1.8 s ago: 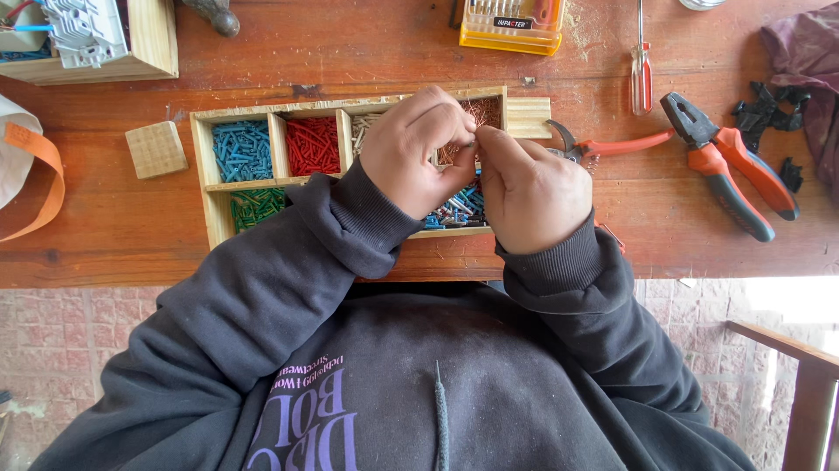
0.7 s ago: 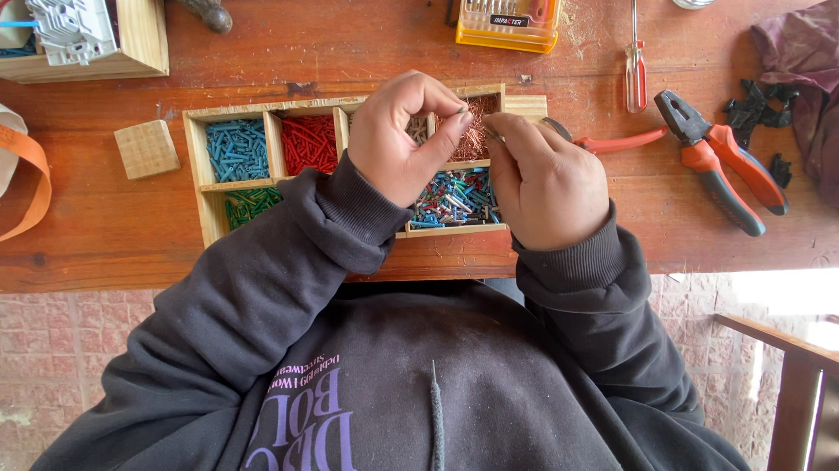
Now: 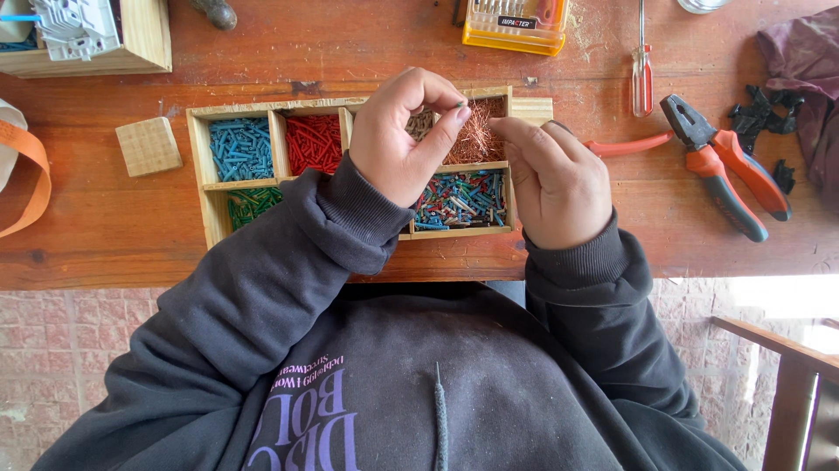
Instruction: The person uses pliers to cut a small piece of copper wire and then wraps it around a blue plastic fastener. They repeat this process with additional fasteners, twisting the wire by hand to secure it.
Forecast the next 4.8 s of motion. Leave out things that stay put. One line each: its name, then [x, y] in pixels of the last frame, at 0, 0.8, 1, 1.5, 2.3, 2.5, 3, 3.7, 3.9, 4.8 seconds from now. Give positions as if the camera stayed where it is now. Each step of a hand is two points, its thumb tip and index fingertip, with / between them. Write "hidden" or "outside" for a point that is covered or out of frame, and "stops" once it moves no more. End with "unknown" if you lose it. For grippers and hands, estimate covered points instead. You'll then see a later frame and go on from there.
orange and grey pliers: [716, 156] [716, 156] [716, 156] [718, 166] [504, 206] [504, 206] [513, 200] [535, 203] [533, 215] [532, 209]
metal tweezers: [525, 138] [551, 140] stops
small green wire piece: [468, 105] [474, 117] [473, 115] [471, 108] [456, 114] [453, 118] [448, 124] hidden hidden [469, 159]
left hand: [461, 105]/[453, 117] [465, 116]/[461, 123] [465, 113]/[460, 114] [462, 109]/[455, 110] [445, 113]/[443, 117] [444, 114]/[442, 117] [449, 132]/[444, 126] [463, 154]/[474, 172] [463, 182]/[468, 195] [464, 162]/[462, 181]
right hand: [514, 142]/[495, 123] [602, 199]/[681, 121] [661, 195]/[732, 127] [693, 219]/[668, 191] [499, 289]/[475, 267] [493, 288]/[471, 267] [480, 264]/[490, 262] [536, 242]/[550, 187] [540, 251]/[545, 201] [529, 258]/[539, 223]

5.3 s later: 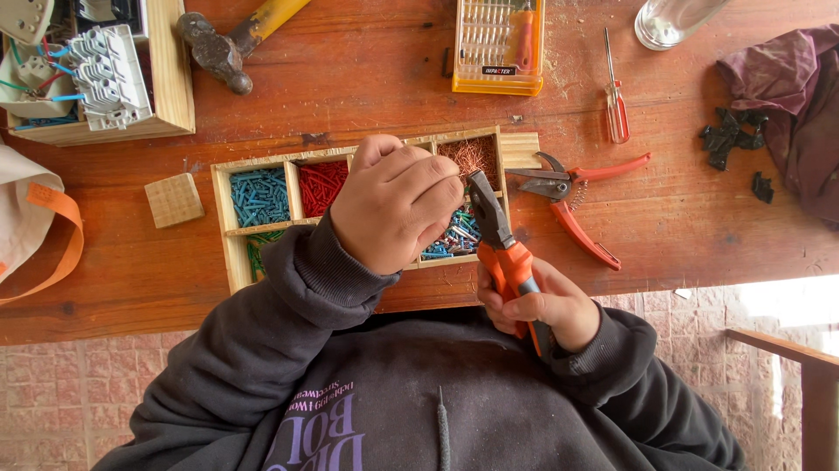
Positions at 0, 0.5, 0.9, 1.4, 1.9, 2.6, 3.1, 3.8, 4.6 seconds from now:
orange and grey pliers: [505, 255] [511, 262] [550, 251] [531, 208] [529, 209] [540, 215] [613, 209] [677, 187] [676, 190]
small green wire piece: hidden hidden hidden [449, 172] [447, 173] [444, 170] [456, 164] [471, 185] [474, 180]
left hand: [455, 195]/[458, 194] [480, 209]/[464, 223] [480, 222]/[465, 242] [459, 178]/[444, 178] [448, 174]/[443, 177] [451, 170]/[456, 171] [453, 155]/[482, 149] [470, 181]/[471, 170] [469, 181]/[470, 171]
right hand: [502, 317]/[479, 287] [494, 307]/[495, 280] [522, 316]/[510, 278] [532, 259]/[548, 234] [562, 225]/[554, 226] [553, 239]/[562, 223] [620, 212]/[654, 225] [664, 190]/[675, 177] [567, 186]/[560, 177]

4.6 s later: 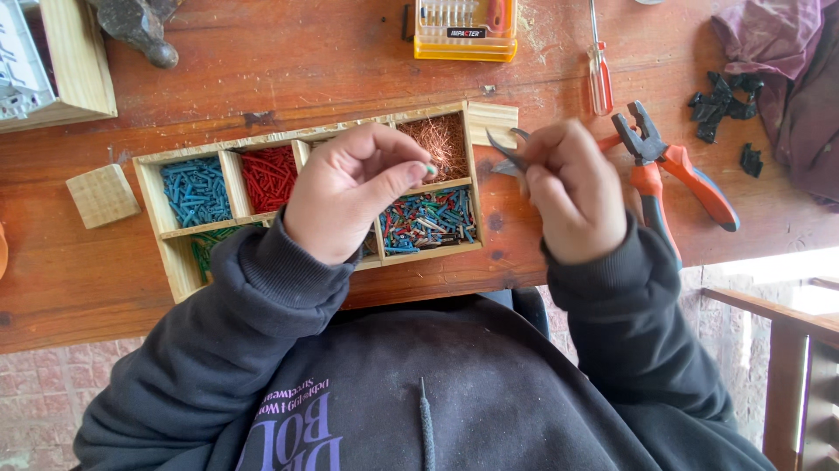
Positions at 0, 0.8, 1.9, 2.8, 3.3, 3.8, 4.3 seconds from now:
metal tweezers: [511, 154] [453, 174] [442, 166] [446, 147] [444, 147] [431, 150] [439, 151]
small green wire piece: [431, 170] [435, 166] [429, 170] [421, 159] stops
left hand: [425, 172]/[426, 160] [427, 175]/[419, 167] [421, 175]/[420, 168] [420, 170]/[411, 176] [404, 153]/[409, 155] [404, 145]/[409, 148] [412, 152]/[414, 155]
right hand: [538, 171]/[529, 161] [460, 184]/[450, 160] [455, 178]/[443, 173] [460, 165]/[453, 157] [435, 150]/[423, 120] [441, 153]/[425, 145] [442, 147]/[430, 145]

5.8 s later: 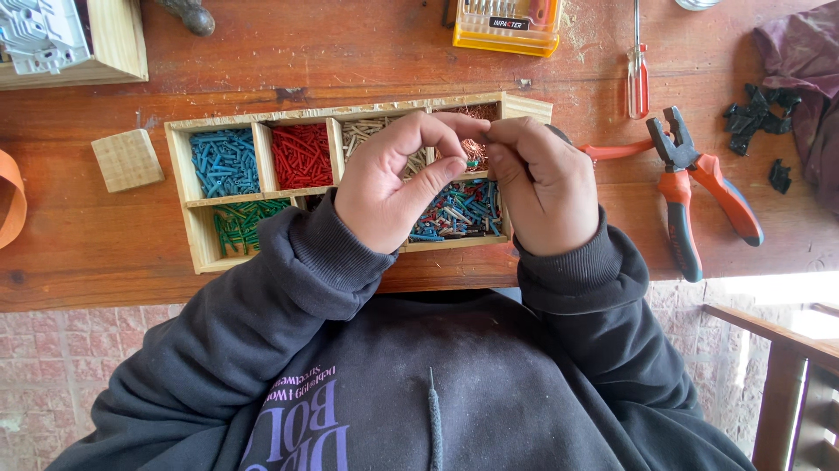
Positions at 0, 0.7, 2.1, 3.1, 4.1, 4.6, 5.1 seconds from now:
metal tweezers: hidden hidden [476, 156] hidden [345, 281] [360, 278] [378, 271]
small green wire piece: [471, 164] [474, 169] [462, 157] [300, 221] hidden hidden hidden
left hand: [464, 156]/[461, 164] [464, 159]/[461, 168] [453, 151]/[454, 152] [292, 212]/[283, 215] [341, 290]/[338, 277] [340, 278]/[335, 269] [353, 272]/[345, 264]
right hand: [497, 138]/[479, 137] [490, 144]/[476, 116] [489, 163]/[476, 159] [506, 151]/[479, 117] [350, 279]/[351, 267] [371, 273]/[368, 266] [390, 265]/[393, 259]

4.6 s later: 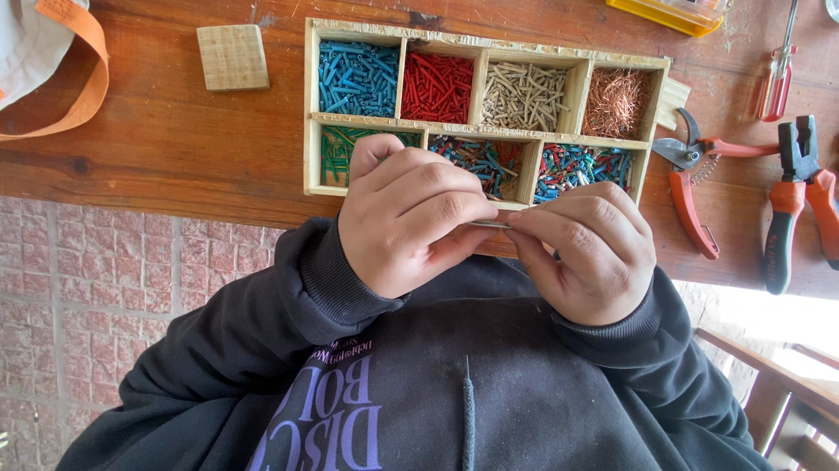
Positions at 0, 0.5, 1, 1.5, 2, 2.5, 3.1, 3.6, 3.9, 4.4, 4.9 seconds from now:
metal tweezers: [498, 225] [513, 222] [557, 209] [560, 176] [522, 176] [515, 173] [644, 218] [658, 152] [701, 153] [706, 155] [720, 101]
small blue wire piece: hidden hidden hidden hidden hidden [491, 162] [547, 162] [609, 128] [643, 139] [647, 152] [660, 86]
left hand: [499, 218]/[493, 208] [510, 215]/[502, 205] [505, 199]/[500, 204] [388, 112]/[387, 100] [347, 39]/[360, 54] [473, 161]/[467, 137] [544, 159]/[545, 160] [599, 125]/[601, 131] [638, 134]/[638, 140] [654, 165]/[656, 152] [653, 98]/[655, 96]
right hand: [512, 222]/[511, 214] [530, 217]/[532, 213] [551, 222]/[545, 201] [560, 173]/[564, 167] [519, 171]/[524, 173] [531, 183]/[539, 186] [612, 209]/[650, 209] [684, 174]/[661, 145] [617, 157]/[656, 129] [661, 153]/[651, 147] [736, 117]/[700, 104]

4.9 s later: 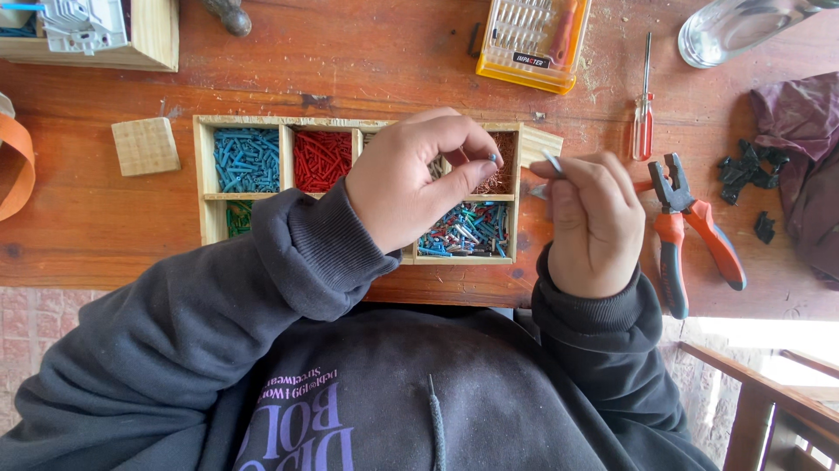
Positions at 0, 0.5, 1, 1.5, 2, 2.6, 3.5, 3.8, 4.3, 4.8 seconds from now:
metal tweezers: [554, 165] [511, 167] [512, 165] [568, 172] [566, 215] [568, 199] [544, 161] [553, 175] [516, 190] [537, 198]
small blue wire piece: [496, 157] [495, 156] [497, 158] [511, 157] [521, 217] [519, 204] [497, 176] [495, 171] [503, 188] [508, 192]
left hand: [492, 167]/[494, 165] [495, 161]/[485, 157] [495, 160]/[489, 156] [510, 159]/[496, 163] [519, 221]/[517, 218] [514, 212]/[509, 207] [489, 177]/[484, 171] [488, 177]/[482, 178] [483, 183]/[500, 175] [505, 194]/[504, 194]
right hand: [567, 178]/[541, 167] [537, 177]/[521, 162] [536, 175]/[520, 160] [535, 179]/[560, 142] [521, 226]/[517, 204] [531, 200]/[524, 198] [522, 175]/[505, 162] [563, 187]/[555, 167] [538, 197]/[522, 179] [553, 204]/[539, 179]

